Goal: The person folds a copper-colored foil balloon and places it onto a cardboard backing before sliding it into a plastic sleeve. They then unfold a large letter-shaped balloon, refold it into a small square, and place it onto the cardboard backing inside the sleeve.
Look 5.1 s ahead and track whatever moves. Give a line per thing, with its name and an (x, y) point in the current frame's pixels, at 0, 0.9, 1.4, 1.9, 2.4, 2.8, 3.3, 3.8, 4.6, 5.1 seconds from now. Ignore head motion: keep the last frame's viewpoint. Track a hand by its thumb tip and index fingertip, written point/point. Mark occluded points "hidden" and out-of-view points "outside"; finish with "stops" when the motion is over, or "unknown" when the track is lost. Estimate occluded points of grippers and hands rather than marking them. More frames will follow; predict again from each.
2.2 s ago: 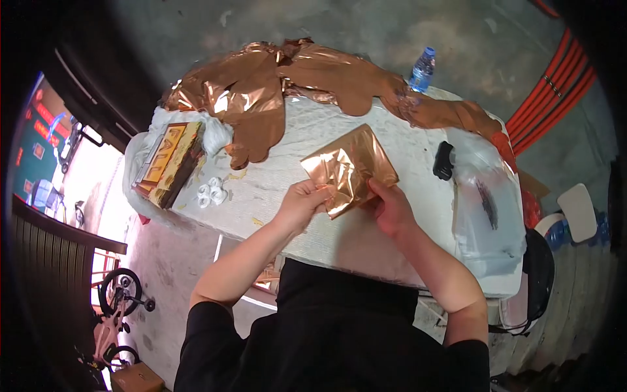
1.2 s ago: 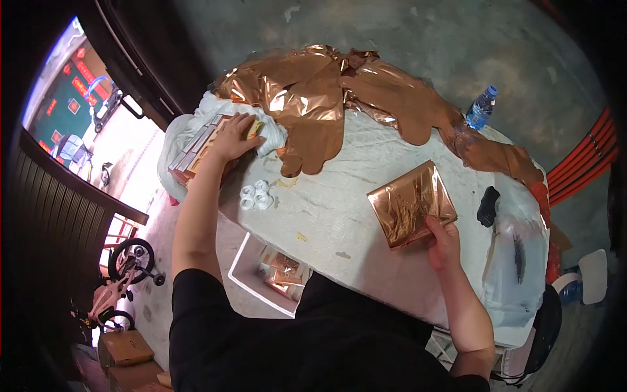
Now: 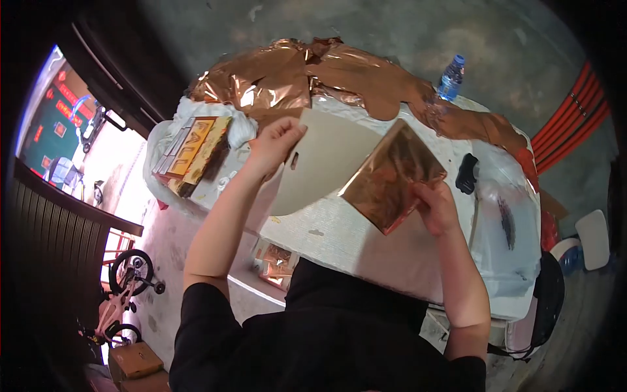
folded copper foil balloon: (393, 176) (374, 198) (373, 199) (374, 199) (373, 199) (373, 200) (373, 200) (415, 174) (374, 200) (373, 201)
cardboard backing card: (318, 160) (355, 199) (356, 205) stops
small white ribbon roll: hidden hidden hidden hidden hidden (238, 179) (238, 168) (361, 199) hidden hidden
left hand: (301, 125)/(302, 130) (332, 191)/(343, 170) (308, 224)/(313, 213) (234, 181)/(232, 177) (234, 187)/(234, 183) (230, 176)/(231, 173) (240, 168)/(242, 163) (357, 192)/(360, 184) (359, 215)/(371, 192) (365, 222)/(376, 193)
right hand: (417, 186)/(410, 176) (392, 195)/(390, 192) (391, 197)/(389, 193) (392, 198)/(389, 193) (391, 198)/(388, 195) (390, 198)/(388, 196) (390, 198)/(388, 195) (433, 175)/(427, 175) (381, 195)/(378, 189) (390, 202)/(399, 173)

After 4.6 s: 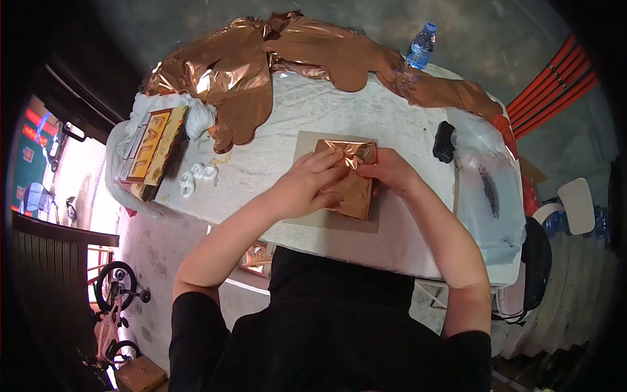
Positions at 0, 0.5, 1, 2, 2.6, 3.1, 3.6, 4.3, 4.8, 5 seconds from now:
folded copper foil balloon: (348, 176) (348, 178) (346, 179) (392, 184) (392, 187) (392, 173) (396, 185) stops
clear plastic sleeve: hidden hidden hidden hidden (495, 197) (500, 197) (497, 199) (503, 175) (304, 176) (297, 176)
left hand: (334, 195)/(345, 169) (341, 201)/(350, 169) (335, 208)/(341, 170) (386, 217)/(390, 177) (399, 188)/(414, 178) (464, 190)/(467, 188) (461, 179)/(468, 176) (436, 110)/(447, 102) (266, 176)/(274, 170) (328, 202)/(334, 181)
right hand: (356, 170)/(351, 164) (366, 177)/(373, 146) (353, 203)/(362, 149) (388, 190)/(400, 159) (379, 198)/(396, 158) (379, 199)/(396, 157) (382, 202)/(399, 160) (379, 197)/(397, 161) stops

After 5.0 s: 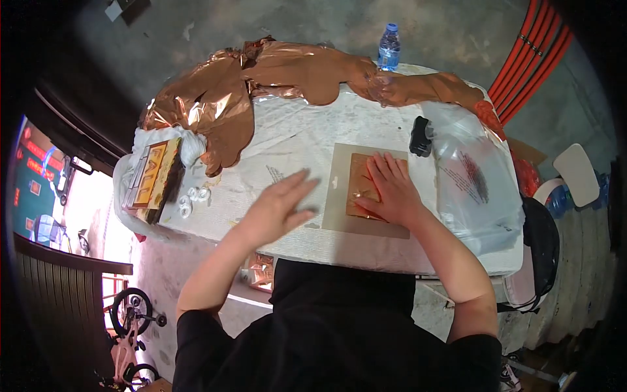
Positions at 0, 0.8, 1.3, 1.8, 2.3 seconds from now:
folded copper foil balloon: (373, 187) (374, 187) (364, 191) (347, 197) hidden
cardboard backing card: (367, 190) (366, 190) (356, 193) (341, 202) (341, 202)
clear plastic sleeve: (274, 186) (274, 186) (274, 186) (254, 189) (255, 190)
left hand: (303, 208)/(307, 189) (333, 172)/(331, 168) (330, 179)/(318, 181) (299, 196)/(290, 180) (296, 192)/(291, 183)
right hand: (360, 199)/(372, 159) (360, 199)/(372, 159) (350, 205)/(360, 163) (335, 212)/(345, 167) unknown

